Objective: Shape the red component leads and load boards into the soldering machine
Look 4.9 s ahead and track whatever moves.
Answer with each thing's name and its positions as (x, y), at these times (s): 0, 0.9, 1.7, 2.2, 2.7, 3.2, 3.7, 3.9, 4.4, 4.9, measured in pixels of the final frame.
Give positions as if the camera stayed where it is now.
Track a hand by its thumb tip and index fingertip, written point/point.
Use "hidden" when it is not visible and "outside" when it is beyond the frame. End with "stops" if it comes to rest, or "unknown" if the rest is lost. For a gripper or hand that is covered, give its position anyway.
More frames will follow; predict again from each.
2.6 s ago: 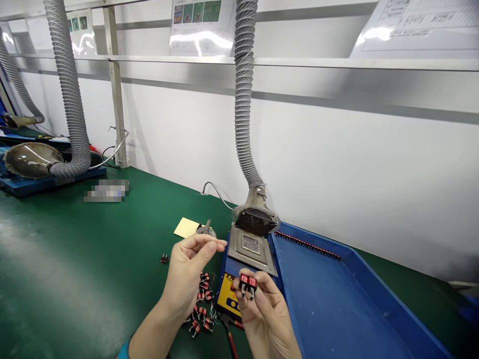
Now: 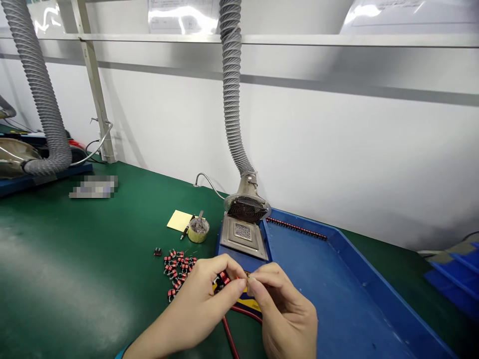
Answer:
red and black coil component with wire leads: (223, 280) (216, 275) (226, 289) (225, 291) (226, 292) (226, 292) (227, 294) (226, 293) (224, 290) (221, 273)
left hand: (245, 278)/(247, 290) (239, 270)/(241, 284) (242, 280)/(247, 296) (242, 285)/(249, 299) (244, 285)/(251, 301) (244, 285)/(251, 299) (244, 285)/(251, 301) (247, 288)/(252, 303) (248, 290)/(249, 305) (241, 277)/(246, 269)
right hand: (249, 276)/(247, 285) (247, 285)/(246, 293) (262, 286)/(252, 287) (258, 290)/(255, 290) (258, 291)/(254, 292) (258, 289)/(254, 292) (266, 287)/(260, 302) (258, 286)/(251, 299) (254, 296)/(252, 293) (270, 279)/(266, 295)

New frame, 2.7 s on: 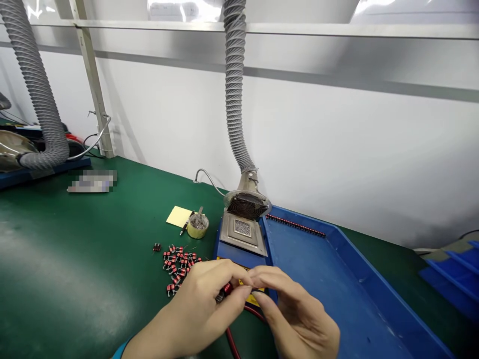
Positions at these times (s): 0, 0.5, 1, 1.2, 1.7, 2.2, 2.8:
red and black coil component with wire leads: (227, 289) (226, 289) (228, 291) (227, 290) (225, 287) (222, 270) (226, 274)
left hand: (246, 283)/(252, 298) (245, 282)/(252, 296) (245, 283)/(252, 298) (248, 285)/(253, 300) (249, 288)/(250, 302) (243, 274)/(248, 266) (237, 256)/(237, 259)
right hand: (260, 289)/(256, 290) (260, 286)/(255, 289) (268, 285)/(262, 299) (260, 283)/(252, 297) (255, 293)/(254, 291) (272, 277)/(267, 293) (232, 270)/(231, 265)

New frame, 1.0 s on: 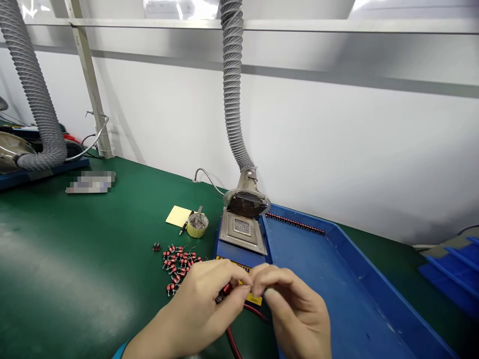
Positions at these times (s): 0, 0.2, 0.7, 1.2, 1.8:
red and black coil component with wire leads: (226, 290) (225, 289) (223, 286) (220, 269) (225, 273)
left hand: (243, 281)/(251, 297) (247, 284)/(252, 299) (247, 286)/(248, 301) (241, 273)/(246, 265) (236, 255)/(236, 258)
right hand: (266, 283)/(260, 298) (258, 281)/(251, 295) (254, 292)/(252, 290) (271, 275)/(266, 291) (230, 269)/(229, 264)

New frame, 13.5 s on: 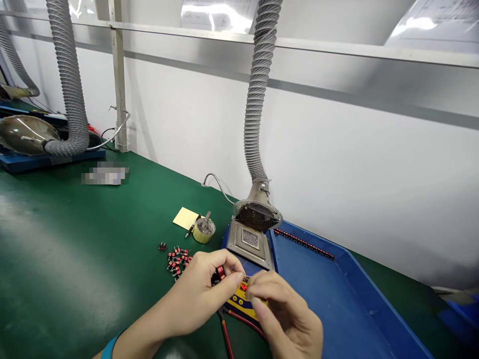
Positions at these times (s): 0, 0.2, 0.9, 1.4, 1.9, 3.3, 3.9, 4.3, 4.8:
red and black coil component with wire leads: (219, 274) (221, 281) hidden hidden hidden hidden (224, 292) (224, 295) (228, 291)
left hand: (242, 272)/(242, 285) (241, 277)/(242, 293) (239, 276)/(242, 289) (244, 282)/(246, 296) (244, 286)/(244, 299) (247, 289)/(246, 302) (245, 284)/(249, 301) (246, 289)/(249, 307) (246, 283)/(253, 300)
right hand: (250, 293)/(244, 297) (249, 287)/(240, 282) (263, 271)/(258, 305) (266, 272)/(261, 312) (256, 272)/(255, 310) (257, 280)/(254, 307) (255, 292)/(250, 292) (260, 292)/(253, 294) (275, 282)/(263, 309)

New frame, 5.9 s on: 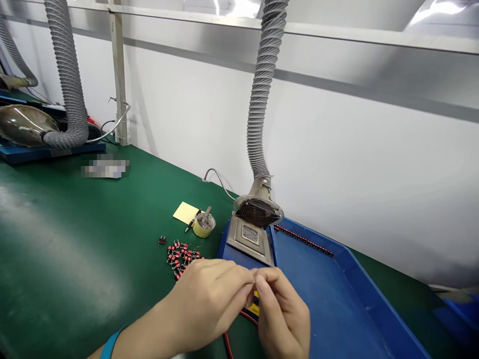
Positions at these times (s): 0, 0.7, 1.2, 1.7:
red and black coil component with wire leads: hidden (224, 278) (236, 265) (219, 271)
left hand: (247, 281)/(251, 300) (248, 278)/(249, 294) (251, 273)/(255, 251) (200, 213)/(200, 222)
right hand: (257, 274)/(248, 290) (296, 274)/(290, 290) (243, 267)/(241, 256) (225, 268)/(225, 265)

